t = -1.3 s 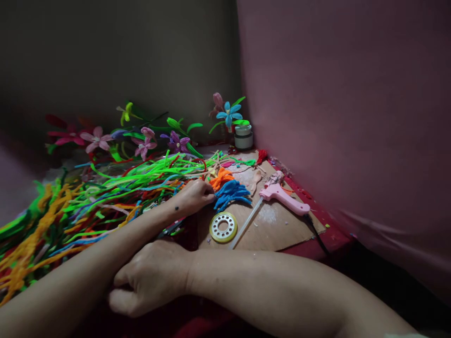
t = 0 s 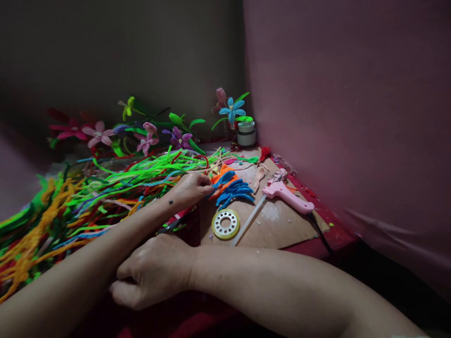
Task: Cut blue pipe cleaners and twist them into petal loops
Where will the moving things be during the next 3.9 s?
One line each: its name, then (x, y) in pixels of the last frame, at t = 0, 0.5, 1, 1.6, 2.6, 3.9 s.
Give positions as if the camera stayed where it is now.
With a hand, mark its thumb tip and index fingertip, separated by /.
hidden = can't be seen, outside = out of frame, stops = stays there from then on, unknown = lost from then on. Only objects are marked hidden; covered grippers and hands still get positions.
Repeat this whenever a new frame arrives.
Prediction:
left hand: (213, 190)/(207, 196) (213, 188)/(206, 195) (214, 188)/(207, 194) (198, 187)/(199, 190) (151, 225)/(153, 230) (144, 234)/(146, 235)
right hand: (107, 297)/(121, 292) (104, 299)/(122, 292) (109, 293)/(125, 291) (114, 291)/(136, 291) outside/(110, 328) (138, 199)/(141, 204)

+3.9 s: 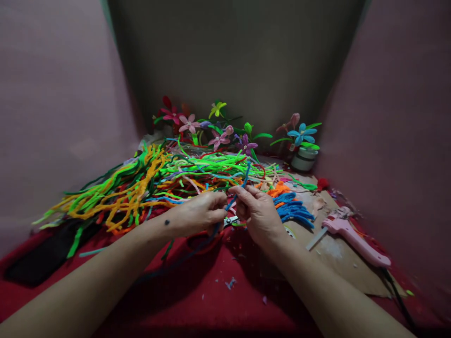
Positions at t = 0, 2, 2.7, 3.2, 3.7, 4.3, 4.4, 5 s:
red and yellow handled scissors: (223, 225) hidden (216, 198) (217, 200) stops
long blue pipe cleaner: (229, 206) (272, 238) (266, 241) (270, 244) (274, 243) (275, 244) (275, 244) (282, 246)
right hand: (238, 186)/(231, 190) (248, 190)/(239, 188) (244, 188)/(243, 186) (245, 191)/(244, 185) (245, 193)/(245, 187) stops

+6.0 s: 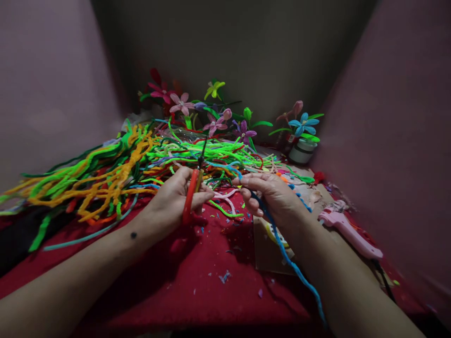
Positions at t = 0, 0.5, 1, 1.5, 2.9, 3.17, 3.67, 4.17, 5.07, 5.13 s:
red and yellow handled scissors: (197, 174) (192, 173) (187, 167) (191, 169) (199, 178) (196, 175) (194, 173) (196, 171) (206, 190) (207, 190)
long blue pipe cleaner: (279, 241) (251, 259) (248, 256) (245, 252) (249, 254) (252, 254) (256, 254) (255, 244) stops
left hand: (212, 193)/(204, 189) (214, 191)/(206, 193) (209, 189)/(200, 183) (215, 192)/(206, 188) (215, 198)/(202, 193) (214, 196)/(199, 192) (215, 197)/(193, 189) (199, 190)/(188, 182) (192, 199)/(195, 198) (192, 199)/(195, 198)
right hand: (241, 182)/(234, 184) (216, 208)/(213, 212) (218, 205)/(224, 205) (217, 199)/(225, 206) (217, 202)/(226, 206) (216, 206)/(218, 206) (217, 206)/(223, 210) (233, 186)/(242, 195) (236, 187)/(242, 190) (236, 187)/(241, 189)

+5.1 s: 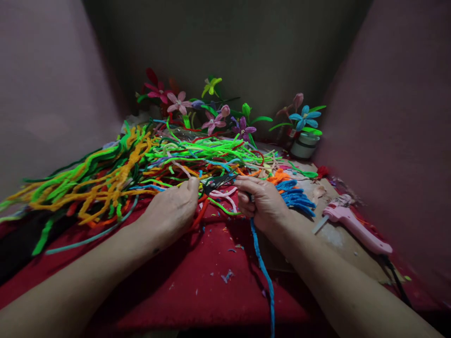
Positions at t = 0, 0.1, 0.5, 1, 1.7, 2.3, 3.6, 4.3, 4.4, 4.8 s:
red and yellow handled scissors: (206, 189) (206, 188) (207, 188) (192, 174) (182, 171) (192, 176) (186, 175) (183, 166) (189, 172) (209, 190)
long blue pipe cleaner: (256, 240) (256, 240) (255, 239) (254, 240) (250, 251) (249, 251) (243, 250) (247, 239) (248, 235) (249, 234)
left hand: (191, 199)/(195, 197) (191, 198)/(195, 197) (190, 195)/(193, 196) (211, 192)/(201, 187) (212, 190)/(200, 190) (216, 196)/(198, 188) (212, 189)/(194, 196) (204, 182)/(188, 179) unknown
right hand: (235, 185)/(242, 187) (235, 184)/(241, 187) (236, 184)/(241, 185) (234, 181)/(235, 186) (214, 196)/(217, 202) (215, 202)/(222, 210) (217, 198)/(217, 203) (228, 190)/(233, 193) (234, 184)/(238, 187) (239, 182)/(244, 183)

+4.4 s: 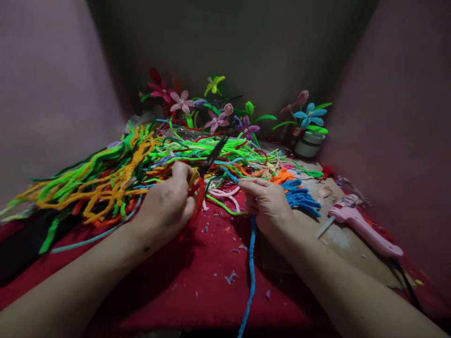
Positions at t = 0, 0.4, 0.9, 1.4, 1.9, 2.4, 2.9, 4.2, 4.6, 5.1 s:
red and yellow handled scissors: (194, 171) (213, 189) (211, 188) (212, 189) (212, 189) (211, 187) (215, 204) (206, 214) stops
long blue pipe cleaner: (253, 235) (254, 234) (255, 232) (255, 232) (255, 232) (254, 233) (254, 235) (217, 205) (212, 211) (212, 211)
right hand: (239, 183)/(243, 186) (244, 181)/(249, 182) (244, 180)/(248, 180) (245, 180)/(248, 178) (244, 180)/(248, 179) (246, 180)/(254, 183) (242, 176)/(245, 183) (221, 206)/(216, 216) (216, 215)/(214, 227) (214, 217)/(212, 228)

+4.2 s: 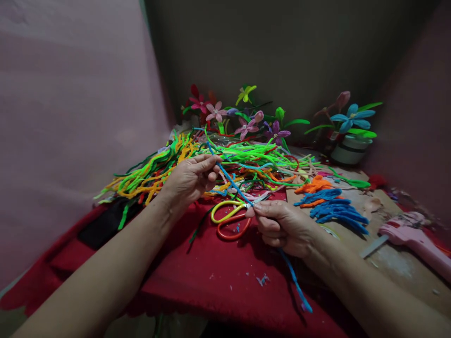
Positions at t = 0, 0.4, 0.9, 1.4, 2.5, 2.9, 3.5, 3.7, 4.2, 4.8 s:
long blue pipe cleaner: (250, 206) (246, 210) (246, 210) (246, 211) (211, 158) (211, 165) (227, 170) (252, 185) (255, 193) (256, 193)
left hand: (218, 160)/(218, 160) (213, 155)/(210, 158) (214, 153)/(211, 159) (205, 154)/(203, 155) (235, 174)/(241, 177) (225, 164)/(227, 171) (227, 164)/(225, 167) (249, 182)/(248, 187) (256, 191)/(253, 195) (258, 195)/(257, 200)
right hand: (254, 207)/(249, 215) (249, 215)/(247, 225) (248, 216)/(246, 227) (247, 214)/(247, 225) (253, 206)/(249, 213) (250, 215)/(245, 222) (262, 194)/(252, 182) (262, 188)/(253, 188) (261, 189)/(262, 202) (262, 192)/(261, 199)

